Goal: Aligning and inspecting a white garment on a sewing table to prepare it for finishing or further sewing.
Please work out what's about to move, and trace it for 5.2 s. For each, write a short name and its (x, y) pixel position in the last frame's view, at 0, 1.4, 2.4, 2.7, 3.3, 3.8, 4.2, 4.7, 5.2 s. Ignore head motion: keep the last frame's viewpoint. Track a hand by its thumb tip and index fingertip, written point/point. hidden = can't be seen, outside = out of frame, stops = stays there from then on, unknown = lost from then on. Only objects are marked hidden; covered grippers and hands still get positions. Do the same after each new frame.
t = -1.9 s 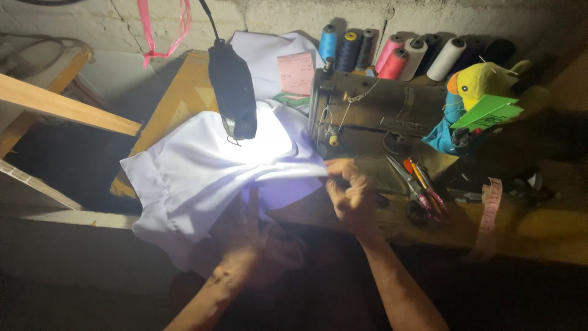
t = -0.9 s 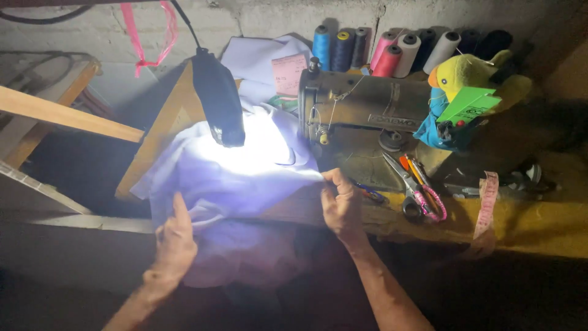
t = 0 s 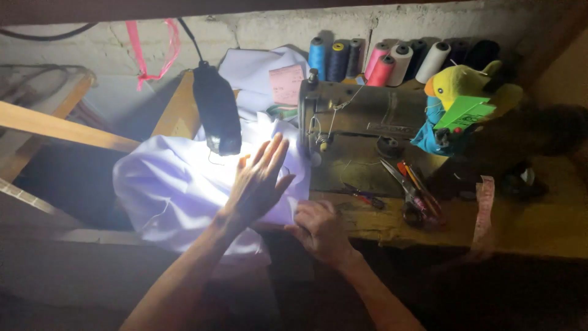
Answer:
white garment: (211, 188) (219, 186) (212, 180) (212, 176) stops
left hand: (291, 178)/(285, 142) (257, 215)/(262, 210) (286, 183)/(291, 179) (285, 177)/(295, 175) (295, 185)/(296, 187) (295, 184)/(301, 187) (290, 184)/(300, 182) (294, 179)/(304, 178) (295, 174)/(304, 171)
right hand: (287, 226)/(299, 227) (301, 227)/(308, 226) (313, 187)/(315, 184) (305, 185)/(308, 177) (300, 192)/(308, 193) (302, 196)/(304, 190) (299, 198)/(300, 187) (302, 191)/(302, 182) (305, 185)/(304, 175)

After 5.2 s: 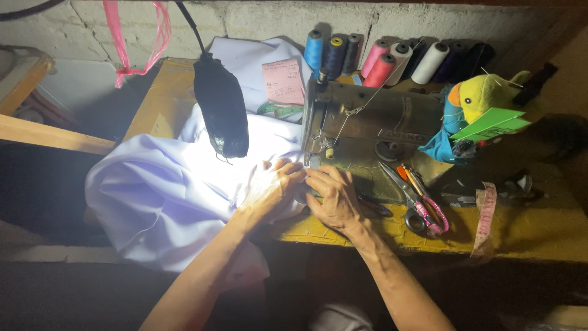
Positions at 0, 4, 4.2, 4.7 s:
left hand: (294, 182)/(304, 179) (228, 329)/(249, 311) (313, 215)/(313, 193) (277, 181)/(290, 165)
right hand: (307, 195)/(306, 185) (501, 294)/(538, 317) (349, 222)/(345, 214) (318, 197)/(307, 182)

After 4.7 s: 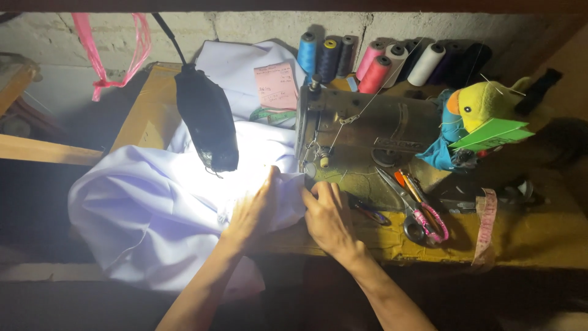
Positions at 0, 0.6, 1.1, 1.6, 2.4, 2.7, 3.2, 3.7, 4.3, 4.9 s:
left hand: (271, 194)/(283, 177) (285, 198)/(294, 194) (288, 198)/(291, 199) (295, 202)/(289, 199) (298, 196)/(294, 186) (289, 193)/(294, 186) (289, 196)/(290, 195) (295, 199)/(295, 199) (291, 196)/(294, 191) (287, 188)/(289, 186)
right hand: (313, 208)/(302, 192) (311, 216)/(300, 202) (318, 217)/(309, 212) (317, 217)/(308, 212) (316, 211)/(304, 204) (314, 205)/(301, 197) (314, 211)/(308, 212) (315, 208)/(309, 212) (313, 210)/(300, 203) (313, 209)/(300, 200)

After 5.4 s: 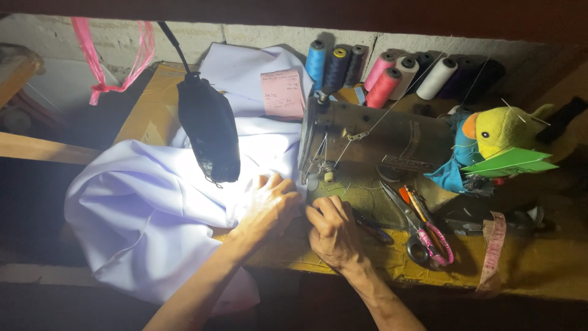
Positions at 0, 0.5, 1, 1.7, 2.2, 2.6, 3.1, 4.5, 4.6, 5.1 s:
white garment: (188, 206) (189, 207) (189, 206) (190, 205) (192, 208) (193, 208) (195, 209) (198, 219) (198, 217) (197, 213)
left hand: (296, 211)/(294, 205) (295, 208)/(295, 206) (296, 209)/(294, 212) (291, 209)/(301, 203) (261, 205)/(261, 209) (268, 177)/(268, 160) (258, 190)/(282, 171) (298, 252)/(300, 228) (290, 240)/(300, 228) (257, 204)/(257, 184)
right hand: (317, 223)/(308, 217) (317, 222)/(311, 221) (317, 222)/(310, 220) (315, 219)/(305, 212) (313, 214)/(305, 205) (297, 204)/(297, 194) (299, 209)/(298, 207) (304, 252)/(306, 263) (307, 250)/(297, 251) (314, 250)/(299, 235)

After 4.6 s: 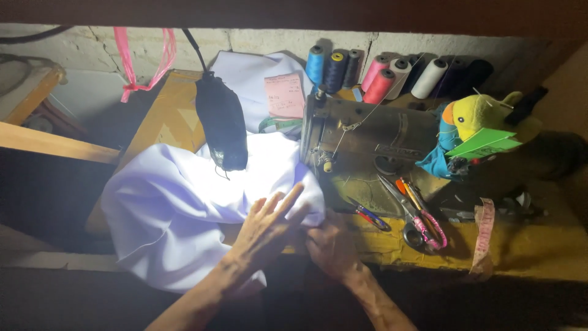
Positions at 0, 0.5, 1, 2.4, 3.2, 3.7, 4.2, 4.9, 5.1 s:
left hand: (292, 222)/(300, 210) (261, 191)/(261, 172) (274, 229)/(279, 228) (306, 212)/(292, 181) (286, 179)/(294, 170) (279, 189)/(282, 185) (283, 189)/(284, 189) (293, 200)/(298, 201) (290, 202)/(296, 203)
right hand: (307, 232)/(298, 233) (314, 232)/(299, 218) (311, 232)/(301, 228) (322, 214)/(315, 210) (296, 207)/(297, 200) (302, 211)/(304, 205) (306, 208)/(306, 204) (319, 218)/(317, 214) (318, 215)/(311, 209)

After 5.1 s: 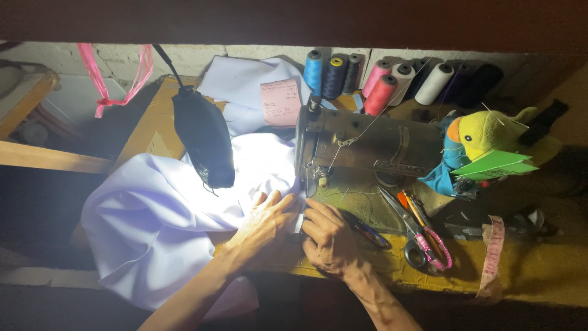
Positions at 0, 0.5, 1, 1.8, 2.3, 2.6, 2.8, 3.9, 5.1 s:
left hand: (285, 218)/(292, 218) (284, 214)/(295, 208) (283, 208)/(290, 205) (275, 199)/(274, 194) (259, 214)/(271, 217) (267, 221)/(278, 208) (278, 214)/(285, 208) (285, 214)/(291, 211) (287, 206)/(293, 200)
right hand: (314, 235)/(306, 228) (310, 230)/(306, 232) (308, 227)/(300, 225) (291, 206)/(295, 204) (292, 214)/(292, 214) (295, 229)/(291, 225) (302, 225)/(294, 224) (312, 230)/(308, 232) (306, 221)/(302, 218)

